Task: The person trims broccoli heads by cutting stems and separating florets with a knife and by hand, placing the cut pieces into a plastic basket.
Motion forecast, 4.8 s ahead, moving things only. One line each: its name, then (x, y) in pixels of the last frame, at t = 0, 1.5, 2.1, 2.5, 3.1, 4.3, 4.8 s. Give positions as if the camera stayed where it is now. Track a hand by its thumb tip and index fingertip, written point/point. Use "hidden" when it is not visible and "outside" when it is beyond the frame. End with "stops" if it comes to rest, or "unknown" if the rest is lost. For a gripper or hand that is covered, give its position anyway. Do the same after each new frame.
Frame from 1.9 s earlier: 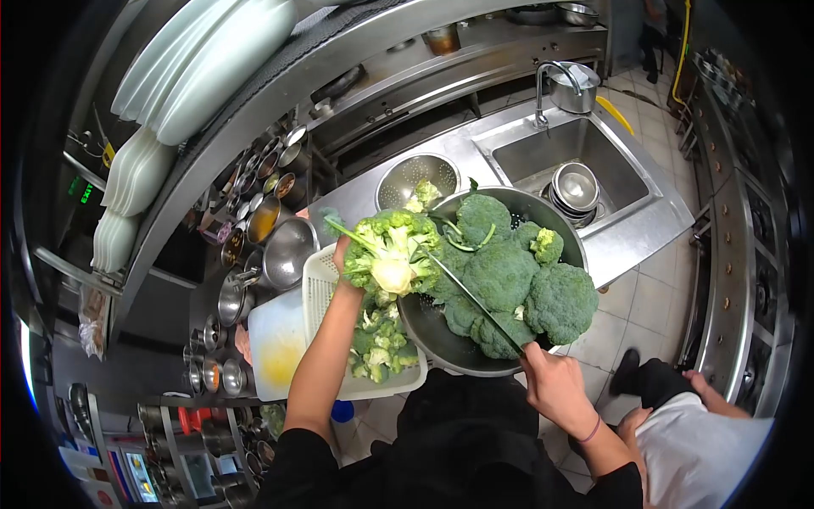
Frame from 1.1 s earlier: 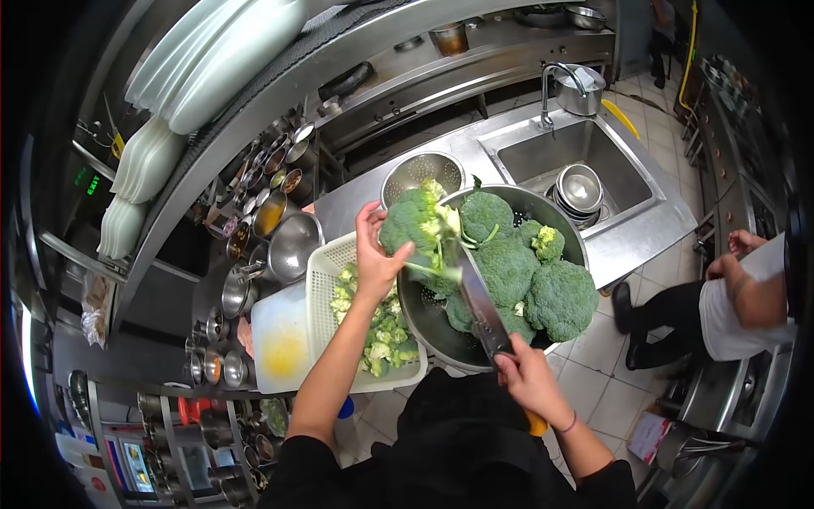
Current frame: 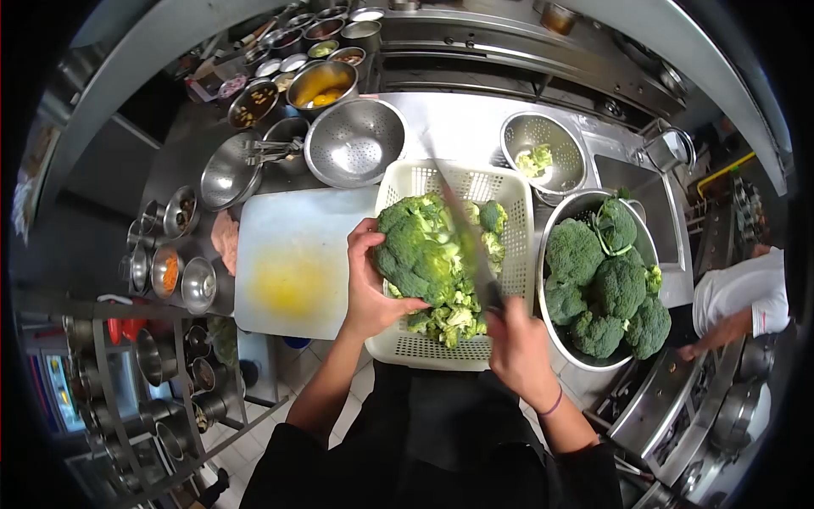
large knife with orange handle: (473, 252) (496, 289) (428, 267) (424, 271) (474, 242) (544, 298) (482, 293)
broccoli head: (420, 249) (396, 204) (367, 265) (418, 288) (425, 276) (480, 218) (456, 254)
left hand: (428, 302)/(375, 230) (393, 246)/(406, 212) (316, 267)/(350, 237) (375, 280)/(392, 240) (383, 274)/(396, 236) (470, 229)/(478, 195) (428, 247)/(443, 225)
right hand: (492, 321)/(502, 313) (490, 302)/(486, 296) (477, 336)/(485, 319) (472, 329)/(484, 320) (487, 295)/(495, 282) (538, 340)/(552, 324) (483, 301)/(515, 250)

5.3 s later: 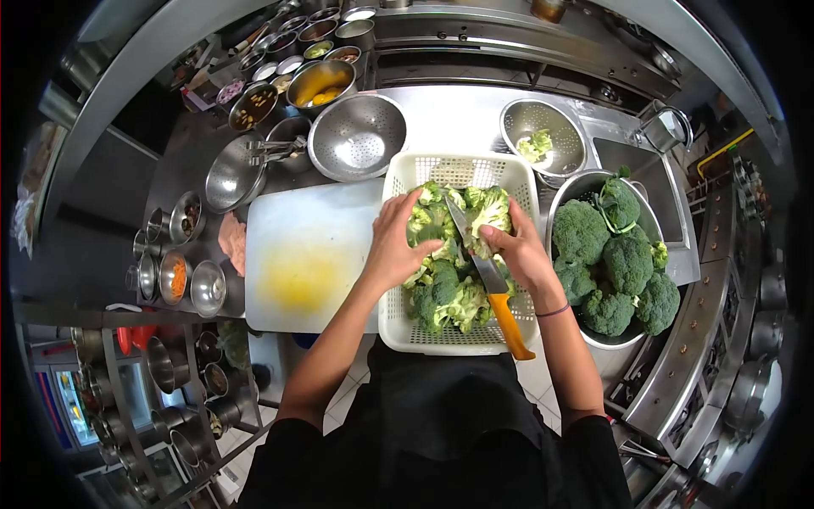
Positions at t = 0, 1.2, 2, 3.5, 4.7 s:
large knife with orange handle: (487, 271) (489, 262) (617, 292) (494, 277) (483, 229)
broccoli head: (429, 224) (417, 228) (566, 238) (424, 230) (465, 255)
left hand: (432, 236)/(417, 192) (414, 242)/(396, 209) (555, 238)/(567, 225) (417, 218)/(413, 210) (429, 227)/(479, 212)
right hand: (481, 225)/(488, 195) (503, 313)/(507, 278) (592, 338)/(591, 334) (508, 323)/(514, 313) (490, 292)/(498, 278)

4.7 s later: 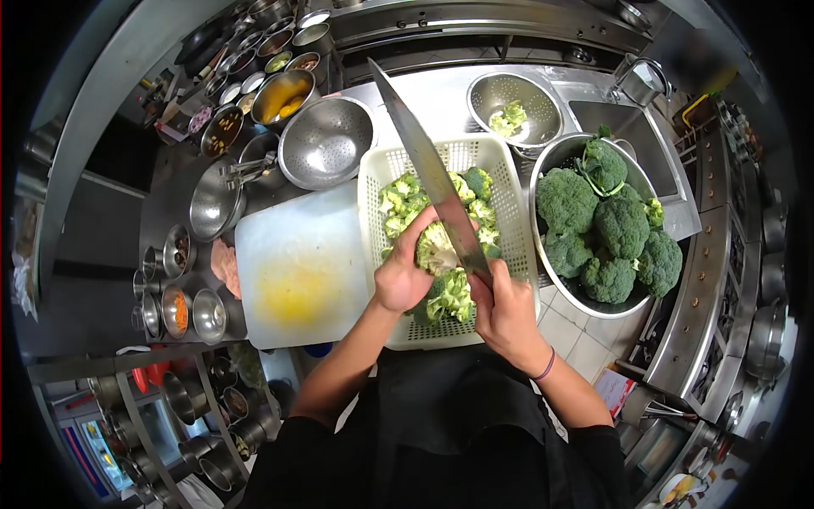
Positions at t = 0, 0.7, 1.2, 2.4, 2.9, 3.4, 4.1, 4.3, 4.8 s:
large knife with orange handle: (455, 216) (436, 225) (473, 206) (445, 237) (496, 231) (459, 222) (472, 231) (481, 232) (515, 218)
broccoli head: (438, 248) (432, 255) (425, 256) (433, 254) (386, 219) (432, 233) (446, 236) (448, 231) (429, 211)
left hand: (392, 226)/(448, 200) (422, 252)/(462, 230) (433, 236)/(431, 183) (437, 261)/(417, 241) (354, 203)/(368, 186) (397, 203)/(418, 195) (419, 211)/(428, 197) (424, 205)/(433, 196) (422, 210)/(412, 198)
right hand: (471, 281)/(477, 266) (458, 293)/(461, 282) (474, 251)/(474, 234) (470, 295)/(473, 276) (505, 295)/(513, 280) (514, 291)/(517, 274) (491, 270)/(497, 260) (488, 273)/(491, 261) (516, 253)/(518, 238)

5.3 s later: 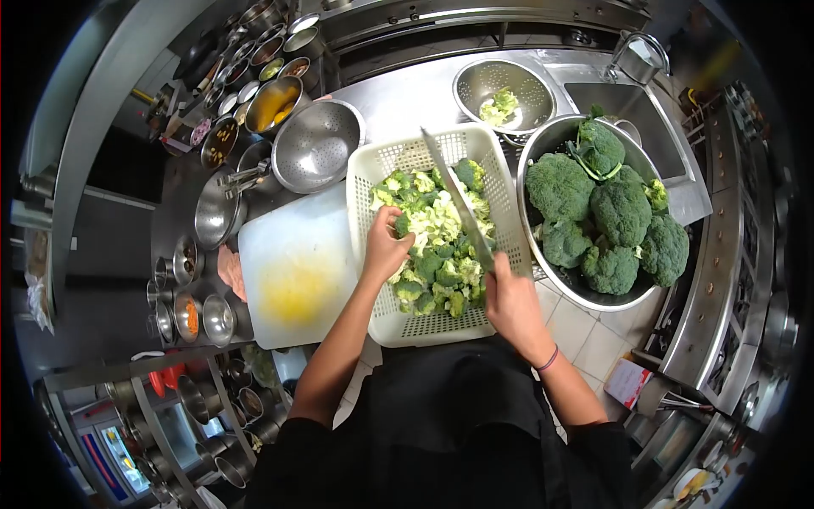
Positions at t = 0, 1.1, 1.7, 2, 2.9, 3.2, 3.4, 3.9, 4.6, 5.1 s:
large knife with orange handle: (473, 232) (443, 263) (443, 263) (467, 264) (713, 329) (710, 311) (713, 307) (691, 264) (374, 245) (417, 195)
broccoli head: (413, 224) (374, 244) (368, 231) (361, 210) hidden hidden hidden hidden hidden hidden
large broccoli head: (665, 249) (665, 249) (665, 249) (665, 249) (665, 249) (665, 249) (667, 250) (499, 219) (390, 255) (368, 227)
small broccoli piece: (656, 195) (656, 195) (656, 195) (656, 195) (619, 143) hidden hidden hidden hidden hidden
left hand: (416, 237)/(402, 216) (374, 258)/(376, 225) (380, 244)/(370, 212) (373, 216)/(367, 180) (627, 166)/(642, 136) (660, 280)/(696, 241) (658, 266)/(691, 249) (477, 264)/(481, 194) (345, 284)/(377, 241) (370, 269)/(317, 212)
right hand: (491, 279)/(496, 265) (481, 230)/(469, 211) (480, 259)/(470, 210) (500, 326)/(499, 282) (691, 355)/(686, 354) (696, 332)/(696, 324) (698, 329)/(702, 317) (666, 321)/(671, 295) (431, 277)/(431, 271) (476, 279)/(472, 260)

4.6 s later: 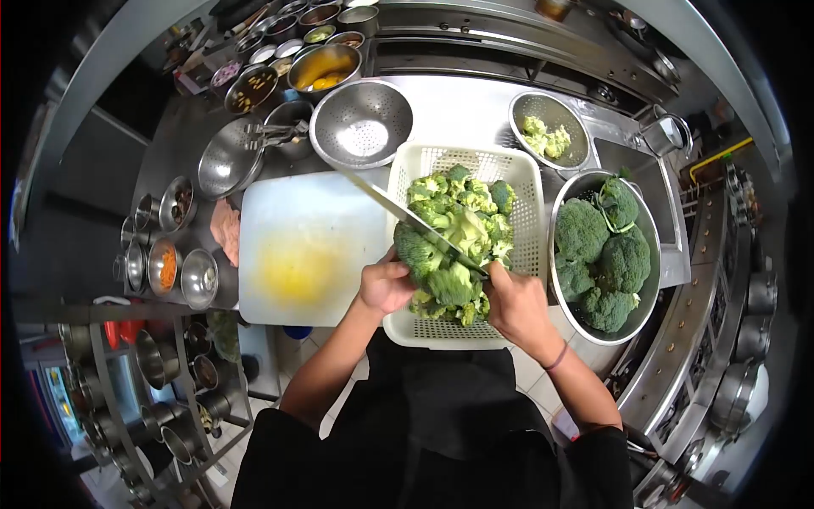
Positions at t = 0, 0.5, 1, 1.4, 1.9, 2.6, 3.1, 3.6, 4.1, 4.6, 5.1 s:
large knife with orange handle: (439, 242) (511, 209) (547, 206) (503, 215) (494, 201) (460, 227) (509, 222) (543, 204) (478, 221) (489, 231) (457, 230)
large broccoli head: (439, 255) (433, 223) (427, 190) (429, 190) (406, 217) (427, 244) (419, 243) (433, 235) (445, 234) (424, 234) (442, 242)
left hand: (393, 273)/(430, 238) (439, 265)/(387, 193) (425, 227)/(390, 161) (427, 229)/(398, 162) (363, 208)/(392, 189) (394, 218)/(423, 197) (384, 228)/(421, 210) (419, 253)/(424, 206) (438, 263)/(419, 207) (407, 248)/(410, 206) (419, 242)/(425, 213)
right hand: (487, 285)/(492, 279) (541, 294)/(546, 278) (557, 270)/(564, 263) (512, 265)/(520, 266) (526, 286)/(538, 278) (489, 287)/(499, 277) (521, 278)/(532, 273) (531, 285)/(545, 271) (501, 280)/(505, 267) (509, 288)/(518, 279) (501, 290)/(510, 285)

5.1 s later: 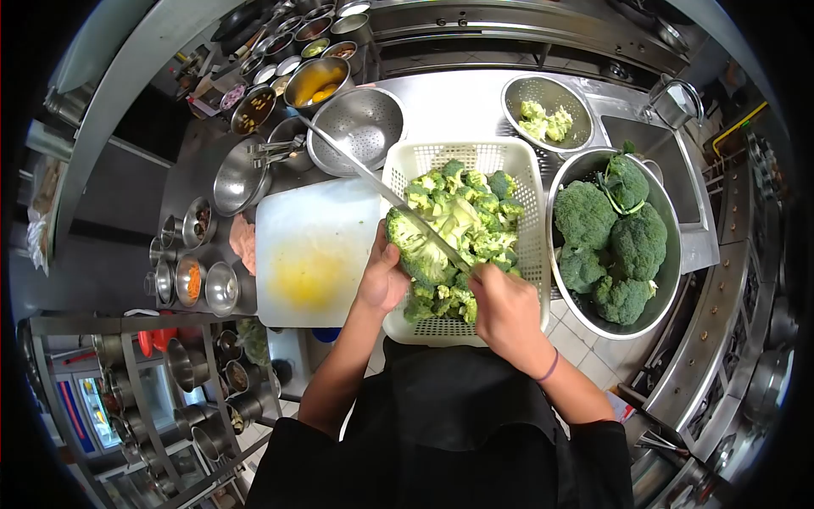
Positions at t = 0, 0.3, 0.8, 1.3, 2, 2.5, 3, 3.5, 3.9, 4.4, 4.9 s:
large knife with orange handle: (422, 227) (451, 231) (479, 238) (507, 225) (433, 226) (513, 209) (487, 243) (447, 232) (478, 214) (460, 265) (468, 268)
large broccoli head: (424, 239) (441, 238) (427, 223) (430, 221) (404, 241) (408, 230) (396, 241) (407, 218) (411, 222) (373, 232) (383, 261)
left hand: (391, 241)/(404, 212) (424, 260)/(412, 206) (417, 253)/(402, 211) (391, 231)/(435, 215) (373, 237)/(392, 203) (392, 255)/(380, 208) (383, 260)/(378, 221) (416, 250)/(379, 214) (426, 245)/(390, 210) (341, 244)/(373, 214) (359, 270)/(383, 243)
right hand: (473, 284)/(480, 279) (483, 280)/(495, 274) (485, 285)/(489, 279) (517, 291)/(527, 288) (460, 288)/(469, 275) (516, 266)/(527, 259) (489, 269)/(498, 262) (481, 290)/(479, 280) (492, 300)/(490, 292) (485, 282)/(479, 256) (494, 183)/(497, 153)

